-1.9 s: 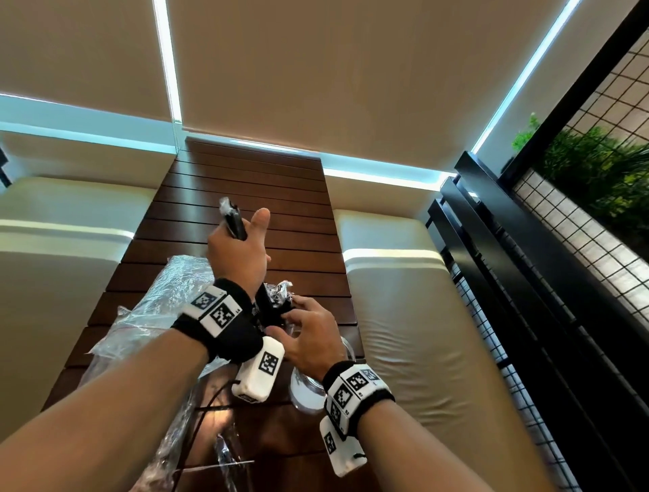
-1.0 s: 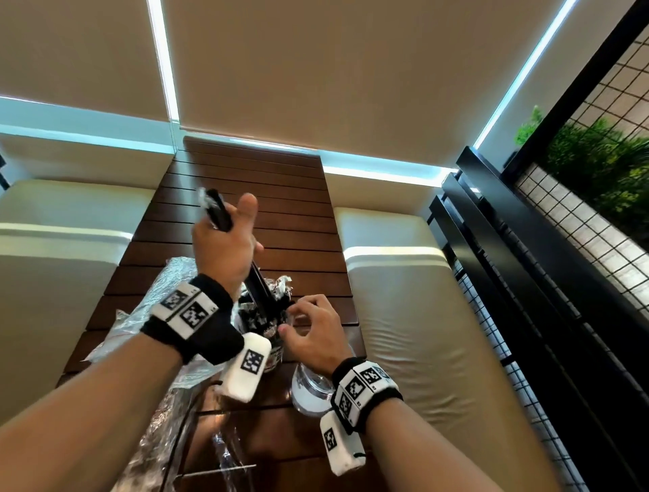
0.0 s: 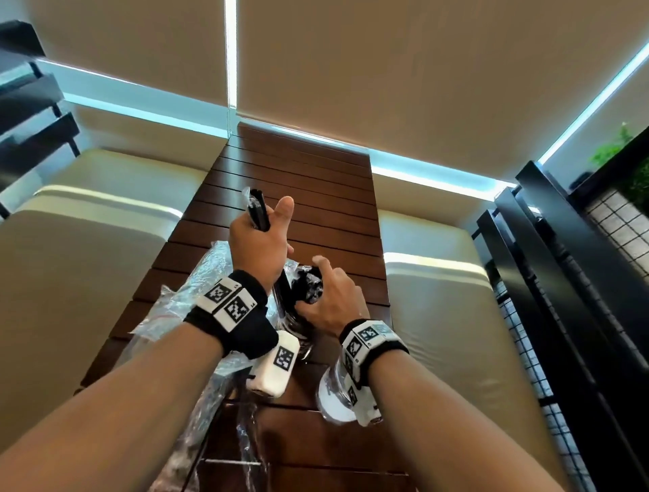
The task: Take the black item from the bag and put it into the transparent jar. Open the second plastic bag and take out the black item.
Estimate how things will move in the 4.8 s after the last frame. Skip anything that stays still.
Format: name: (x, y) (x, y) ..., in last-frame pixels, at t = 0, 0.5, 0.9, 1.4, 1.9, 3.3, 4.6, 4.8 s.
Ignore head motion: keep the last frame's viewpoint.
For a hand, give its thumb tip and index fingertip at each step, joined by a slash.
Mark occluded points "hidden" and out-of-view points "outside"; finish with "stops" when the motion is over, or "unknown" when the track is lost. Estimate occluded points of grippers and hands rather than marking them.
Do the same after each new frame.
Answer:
small bundle of wrapped black straws: (271, 256) (259, 258) (266, 258) (301, 286) hidden hidden hidden hidden
plastic bag of black straws: (188, 431) (188, 431) (188, 431) (188, 431) (188, 431) (188, 431) (93, 260) (79, 204)
empty clear plastic bag: (198, 294) (198, 294) (198, 294) (198, 294) (198, 294) (227, 302) (217, 308) (177, 327)
left hand: (293, 194)/(281, 222) (256, 196)/(259, 225) (263, 202)/(268, 233) (322, 271)/(309, 285) (327, 290)/(309, 257) (216, 350)/(234, 316) (107, 275)/(95, 277) (119, 246)/(97, 224)
right hand: (295, 302)/(312, 264) (291, 317)/(306, 265) (289, 307)/(311, 274) (287, 311)/(294, 279) (291, 321)/(317, 254) (284, 262)/(306, 237) (224, 383)/(222, 368) (203, 321)/(212, 334)

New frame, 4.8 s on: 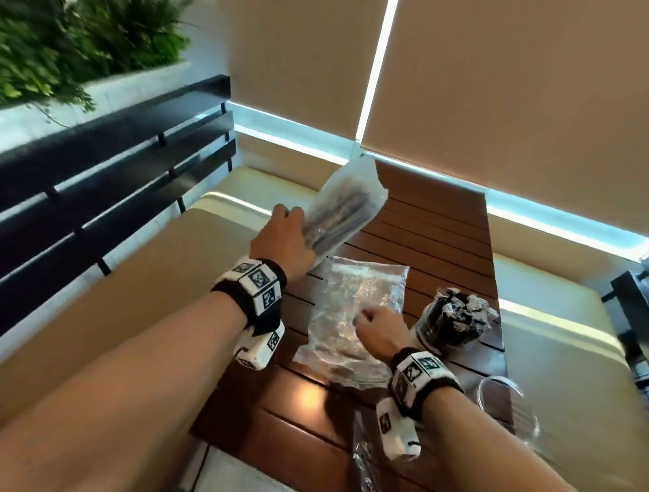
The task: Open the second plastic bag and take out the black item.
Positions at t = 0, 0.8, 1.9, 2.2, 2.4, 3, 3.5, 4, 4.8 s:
plastic bag of black straws: (340, 213) (451, 288) outside outside outside outside outside outside outside
empty clear plastic bag: (353, 314) (377, 380) stops
left hand: (313, 245)/(301, 226) (335, 199)/(323, 204) (382, 333)/(390, 315) (422, 357)/(406, 326) (435, 367)/(399, 338) (408, 327)/(398, 342) (393, 318)/(380, 328) (409, 318)/(397, 334) (330, 289)/(328, 293)
right hand: (353, 317)/(355, 330) (423, 271)/(409, 258) (449, 338)/(434, 354) (440, 324)/(437, 328) (429, 332)/(424, 328) (411, 319)/(414, 327) (400, 314)/(397, 329) (399, 327)/(395, 331) (424, 339)/(433, 362)

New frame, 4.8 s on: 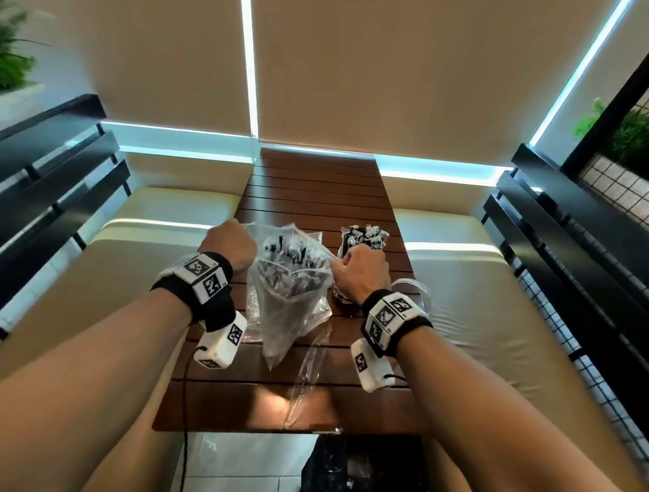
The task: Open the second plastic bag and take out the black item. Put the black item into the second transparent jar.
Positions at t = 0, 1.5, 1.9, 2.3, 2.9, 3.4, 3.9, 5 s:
plastic bag of black straws: (287, 284) (271, 301) (279, 299) (283, 293) (263, 290) (263, 286) (267, 271) (351, 263)
bundle of wrapped black straws: hidden hidden hidden hidden hidden hidden (340, 282) (384, 232)
left hand: (245, 244)/(245, 248) (287, 263)/(284, 275) (290, 260)/(287, 275) (291, 257)/(287, 272) (295, 268)/(290, 282) (286, 256)/(283, 269) (288, 249)/(287, 260) (395, 237)/(395, 240)
right hand: (332, 261)/(344, 276) (285, 291)/(283, 295) (294, 286)/(295, 292) (287, 293)/(287, 294) (282, 304)/(283, 297) (291, 293)/(292, 297) (351, 295)/(363, 288) (388, 169)/(367, 185)

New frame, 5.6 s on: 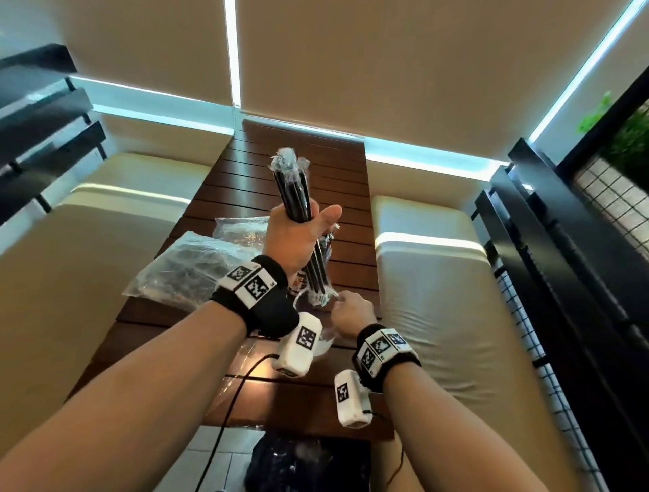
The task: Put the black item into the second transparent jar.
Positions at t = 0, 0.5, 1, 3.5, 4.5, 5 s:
plastic bag of black straws: (193, 271) (193, 271) (193, 271) (140, 246) (187, 263) (187, 263)
transparent jar with white base: (316, 323) (312, 326) (303, 331) (311, 314) stops
bundle of wrapped black straws: (303, 228) (301, 295) (303, 308) (315, 287) stops
bundle of wrapped black straws: hidden hidden hidden hidden (273, 206) (230, 185)
left hand: (340, 208)/(322, 222) (320, 303)/(308, 312) (324, 330)/(299, 281) (201, 257)/(204, 253) (265, 225)/(266, 223) (261, 181)/(242, 203)
right hand: (337, 306)/(333, 307) (329, 271)/(333, 264) (310, 284)/(309, 282) (210, 276)/(211, 276) (280, 236)/(292, 234) (262, 195)/(263, 189)

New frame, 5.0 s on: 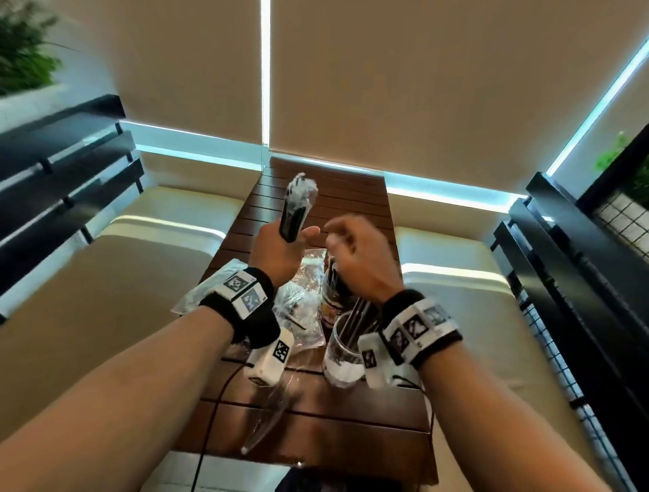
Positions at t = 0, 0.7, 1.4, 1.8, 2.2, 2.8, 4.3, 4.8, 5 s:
transparent jar with white base: (347, 352) (347, 352) (354, 364) (343, 356) (339, 360) (341, 359) (345, 344) stops
bundle of wrapped black straws: (291, 228) (320, 238) (364, 325) (357, 308) hidden hidden hidden hidden hidden
left hand: (319, 225)/(301, 245) (350, 215)/(335, 230) (383, 329)/(369, 328) (386, 328)/(367, 314) (371, 319)/(377, 280) (379, 315)/(375, 275) (249, 318)/(254, 315) (240, 297)/(241, 298) (246, 298)/(247, 300)
right hand: (323, 239)/(321, 232) (373, 254)/(383, 240) (342, 357)/(352, 330) (336, 344)/(357, 313) (334, 343)/(360, 317) (335, 335)/(365, 303) (263, 337)/(263, 333) (249, 310)/(252, 313) (252, 318)/(253, 319)

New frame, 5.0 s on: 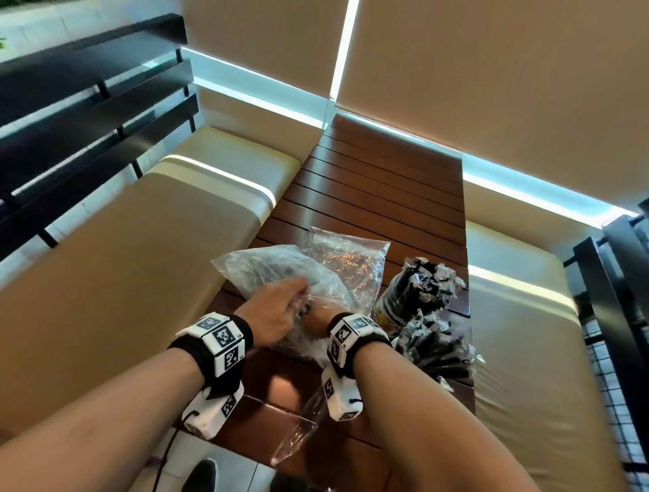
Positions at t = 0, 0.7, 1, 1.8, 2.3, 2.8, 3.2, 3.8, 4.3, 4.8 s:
plastic bag of black straws: (284, 282) (292, 288) (317, 301) (319, 319) stops
transparent jar with white base: (411, 355) (411, 355) (411, 355) (411, 355) (411, 355) (411, 355) (405, 381) (396, 381) (388, 380) (387, 381)
bundle of wrapped black straws: hidden (385, 297) (442, 280) (408, 214) (430, 255) (424, 282) (442, 298) (411, 306) (433, 331) (434, 355)
left hand: (302, 298)/(305, 303) (298, 271)/(300, 272) (335, 305)/(330, 299) (445, 222)/(415, 244) (427, 253)/(425, 279) (475, 268)/(441, 292) (491, 280)/(464, 303) (449, 290)/(431, 309) (472, 335)/(437, 285) (448, 351)/(442, 317)
right hand: (303, 316)/(305, 321) (406, 310)/(410, 316) (459, 304)/(464, 313) (591, 158)/(554, 149) (491, 167)/(433, 190) (409, 384)/(443, 305) (405, 356)/(440, 317) (419, 372)/(439, 321) (409, 366)/(434, 321) (411, 363)/(427, 315)

